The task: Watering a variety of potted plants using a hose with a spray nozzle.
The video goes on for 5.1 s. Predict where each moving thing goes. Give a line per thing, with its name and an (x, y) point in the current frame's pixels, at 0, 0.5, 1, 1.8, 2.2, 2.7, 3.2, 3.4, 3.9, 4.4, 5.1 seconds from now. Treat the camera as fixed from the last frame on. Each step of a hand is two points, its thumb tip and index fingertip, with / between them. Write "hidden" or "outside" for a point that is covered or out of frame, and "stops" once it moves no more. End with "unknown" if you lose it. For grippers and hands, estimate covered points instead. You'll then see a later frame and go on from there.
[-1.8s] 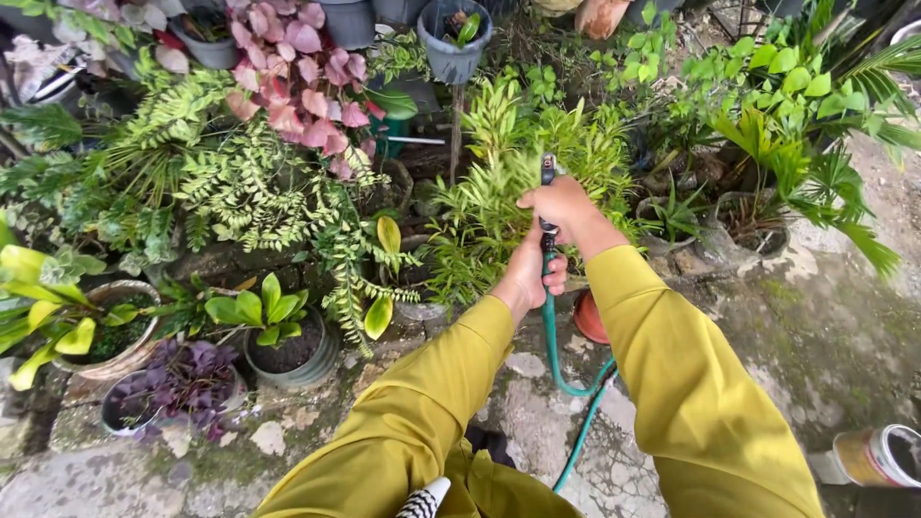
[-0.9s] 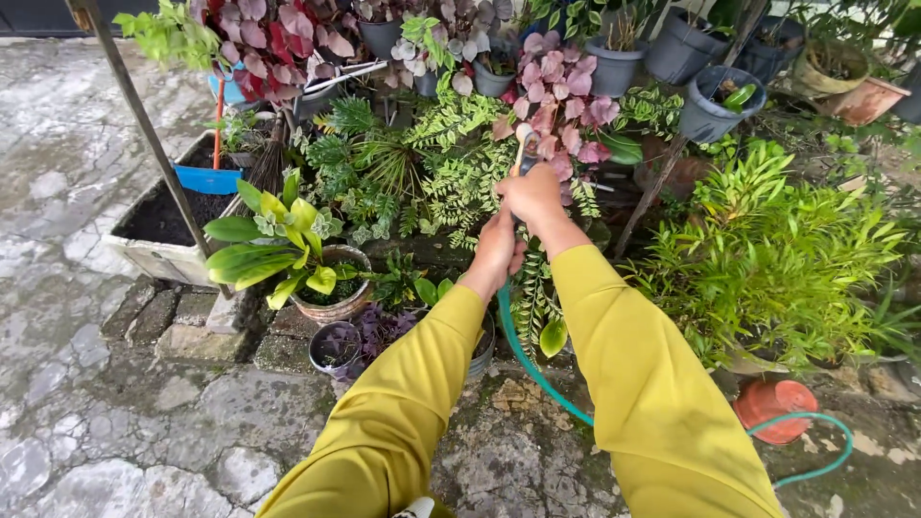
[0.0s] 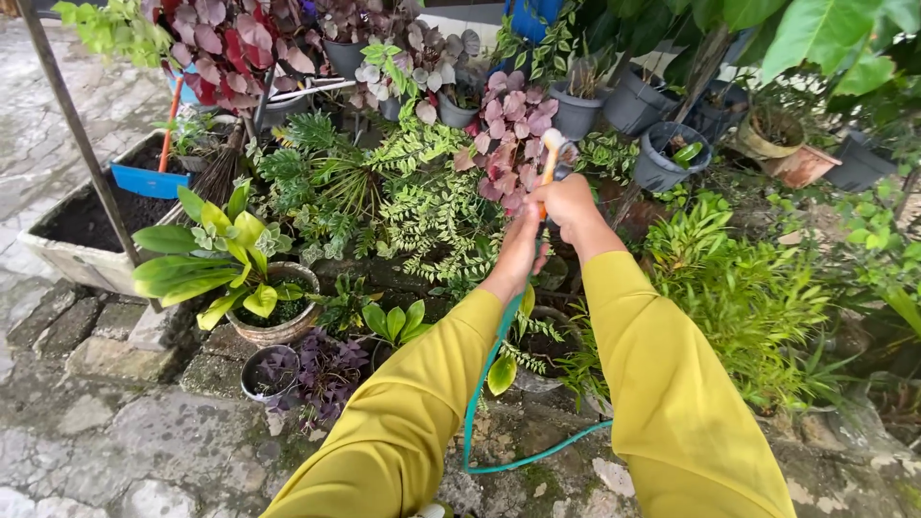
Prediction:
green garden hose with orange spray nozzle: (548, 173) (543, 120) (535, 87) (497, 55) (485, 69) (569, 91) (533, 184) (542, 227) (513, 273) (439, 280) (301, 272)
left hand: (530, 203)/(546, 207) (530, 142)/(550, 173) (519, 92)/(536, 114) (483, 68)/(502, 83) (469, 80)/(494, 102) (550, 108)/(569, 134) (513, 203)/(534, 221) (532, 252)/(540, 257) (500, 298)/(520, 314) (425, 304)/(446, 308) (277, 294)/(303, 285)
right hand: (528, 195)/(534, 190) (523, 134)/(531, 129) (524, 91)/(531, 93) (488, 58)/(493, 57) (471, 75)/(474, 74) (550, 102)/(561, 102) (515, 189)/(519, 183) (522, 226)/(526, 218) (496, 284)/(500, 275) (428, 291)/(434, 291) (290, 282)/(300, 277)

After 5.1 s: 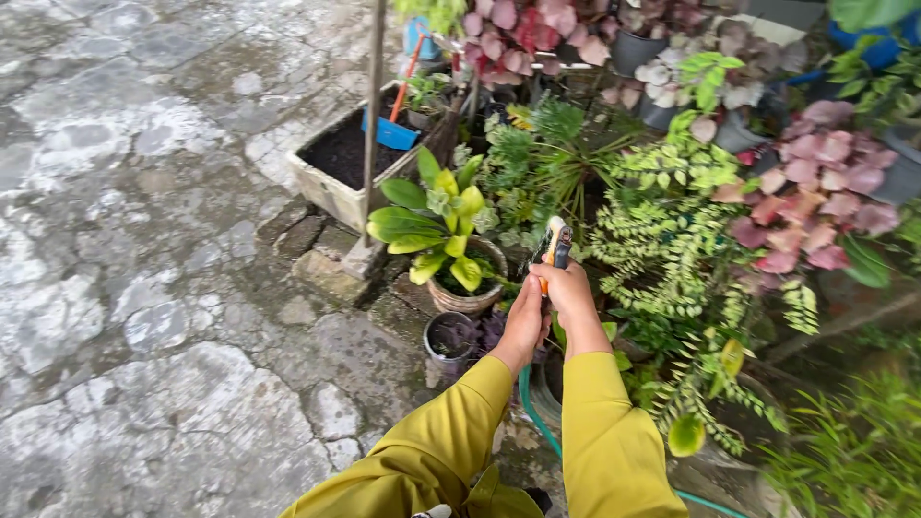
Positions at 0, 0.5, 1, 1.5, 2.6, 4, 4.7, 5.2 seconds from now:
green garden hose with orange spray nozzle: (551, 259) (464, 218) (466, 142) (486, 64) outside outside outside (688, 40)
left hand: (533, 277)/(548, 272) (443, 235)/(460, 233) (446, 156)/(463, 164) (473, 87)/(486, 99) outside/(493, 13) outside/(580, 17) (680, 5)/(683, 13) (660, 72)/(673, 84)
right hand: (535, 265)/(540, 261) (449, 224)/(454, 227) (455, 150)/(458, 159) (473, 65)/(476, 76) outside outside outside (676, 34)/(680, 36)

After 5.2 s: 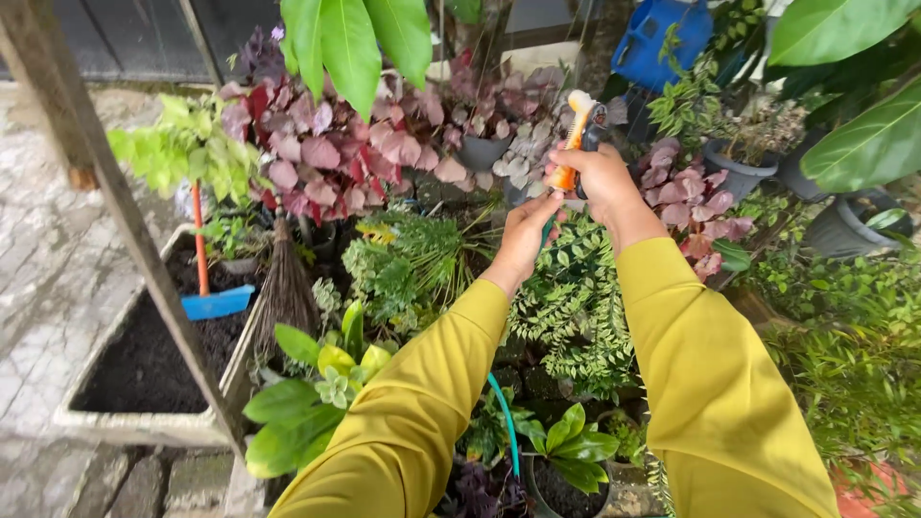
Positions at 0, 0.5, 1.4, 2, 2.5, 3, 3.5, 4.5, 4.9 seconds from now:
green garden hose with orange spray nozzle: (571, 152) (494, 203) (450, 338) (440, 487) outside outside outside outside outside
left hand: (556, 195)/(567, 196) (494, 285)/(497, 278) (469, 392)/(454, 359) outside/(457, 505) outside outside outside outside outside
right hand: (558, 151)/(558, 149) (480, 208)/(480, 201) (432, 353)/(430, 335) outside/(420, 490) outside outside outside outside outside

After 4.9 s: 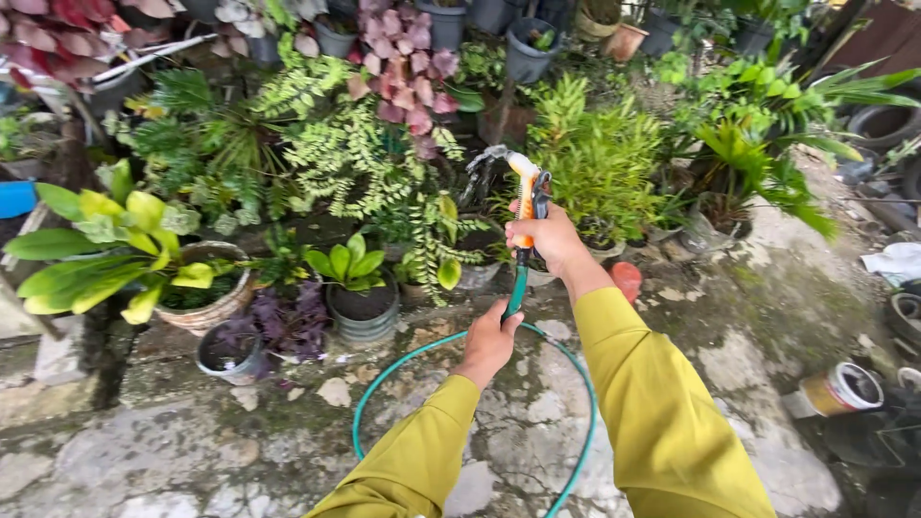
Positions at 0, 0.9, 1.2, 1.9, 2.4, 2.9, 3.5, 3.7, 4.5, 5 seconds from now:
green garden hose with orange spray nozzle: (527, 211) (744, 144) (774, 156) (895, 137) (918, 126) (906, 124) (913, 82) outside outside (917, 34)
left hand: (519, 312)/(512, 301) (702, 246)/(696, 232) (735, 241)/(728, 230) (847, 212)/(839, 200) (876, 196)/(868, 187) (894, 182)/(885, 183) (899, 136)/(889, 137) (910, 116)/(899, 114) (906, 110)/(893, 105) (897, 90)/(883, 84)
right hand: (511, 223)/(512, 204) (731, 167)/(729, 154) (786, 161)/(773, 150) (889, 149)/(881, 137) (918, 131)/(907, 128) (893, 127)/(884, 131) (897, 88)/(888, 89) outside/(920, 63) outside/(919, 55) (914, 38)/(904, 34)

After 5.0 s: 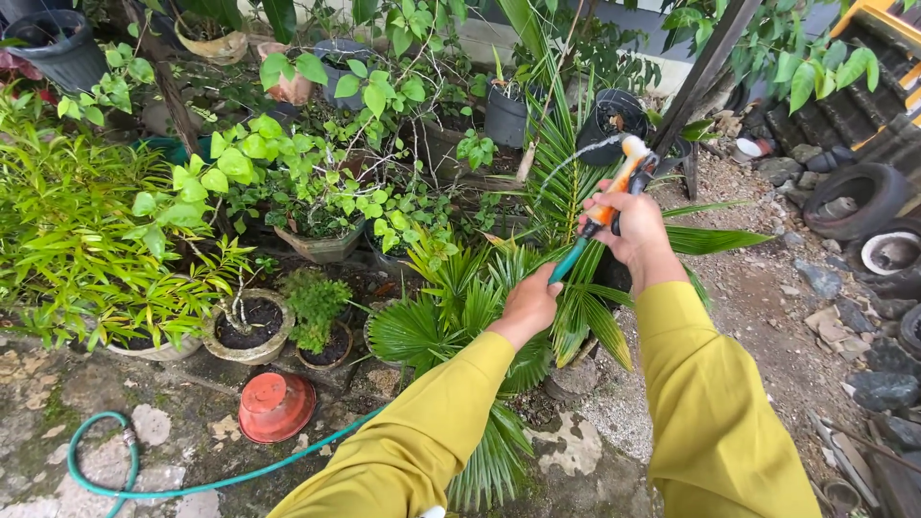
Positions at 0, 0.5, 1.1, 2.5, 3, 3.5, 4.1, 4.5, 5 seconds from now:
green garden hose with orange spray nozzle: (616, 189) (679, 126) (741, 72) (698, 72) (643, 54) (611, 89) (493, 144) (451, 170) (428, 122)
left hand: (562, 283)/(560, 265) (607, 256)/(597, 230) (532, 245)/(519, 255) (522, 242)/(519, 238) (505, 251)/(503, 246) (467, 274)/(461, 266) (448, 327)/(438, 322) (434, 371)/(423, 369) (387, 331)/(373, 328)
right hand: (602, 194)/(602, 183) (658, 132)/(670, 123) (727, 75)/(729, 74) (682, 76)/(680, 77) (629, 57)/(627, 54) (603, 87)/(597, 79) (479, 146)/(481, 139) (433, 188)/(433, 176) (411, 124)/(408, 120)

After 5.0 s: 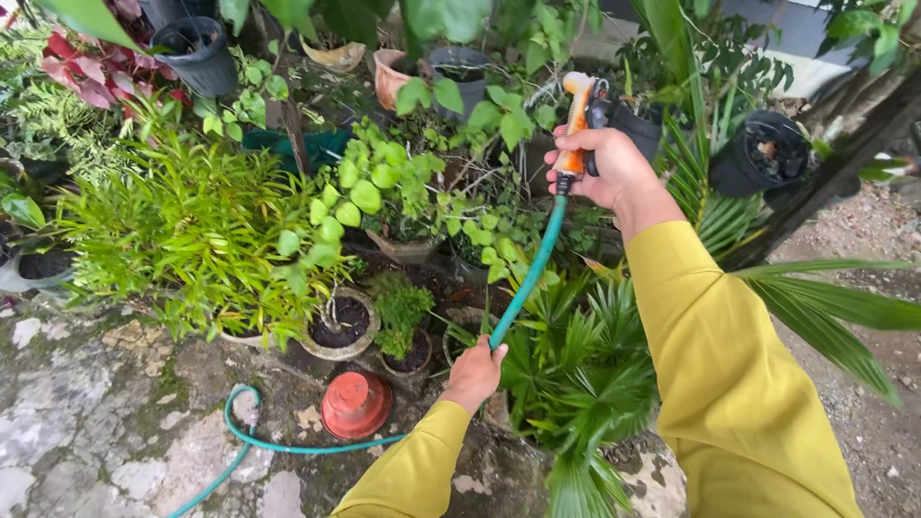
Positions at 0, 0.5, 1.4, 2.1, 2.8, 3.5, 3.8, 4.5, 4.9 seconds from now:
green garden hose with orange spray nozzle: (574, 135) (520, 85) (523, 81) (467, 101) (540, 171) (708, 257) (713, 294) outside outside
left hand: (502, 344)/(485, 338) (454, 270)/(445, 271) (413, 290)/(425, 281) (437, 303)/(426, 314) (459, 324)/(457, 320) (500, 317)/(493, 313) (514, 348)/(508, 344) (563, 472)/(552, 453) outside
right hand: (565, 139)/(558, 133) (552, 40)/(540, 41) (497, 79)/(498, 79) (436, 103)/(440, 99) (527, 134)/(526, 141) (692, 243)/(687, 241) (689, 282)/(691, 275) outside/(860, 516) outside

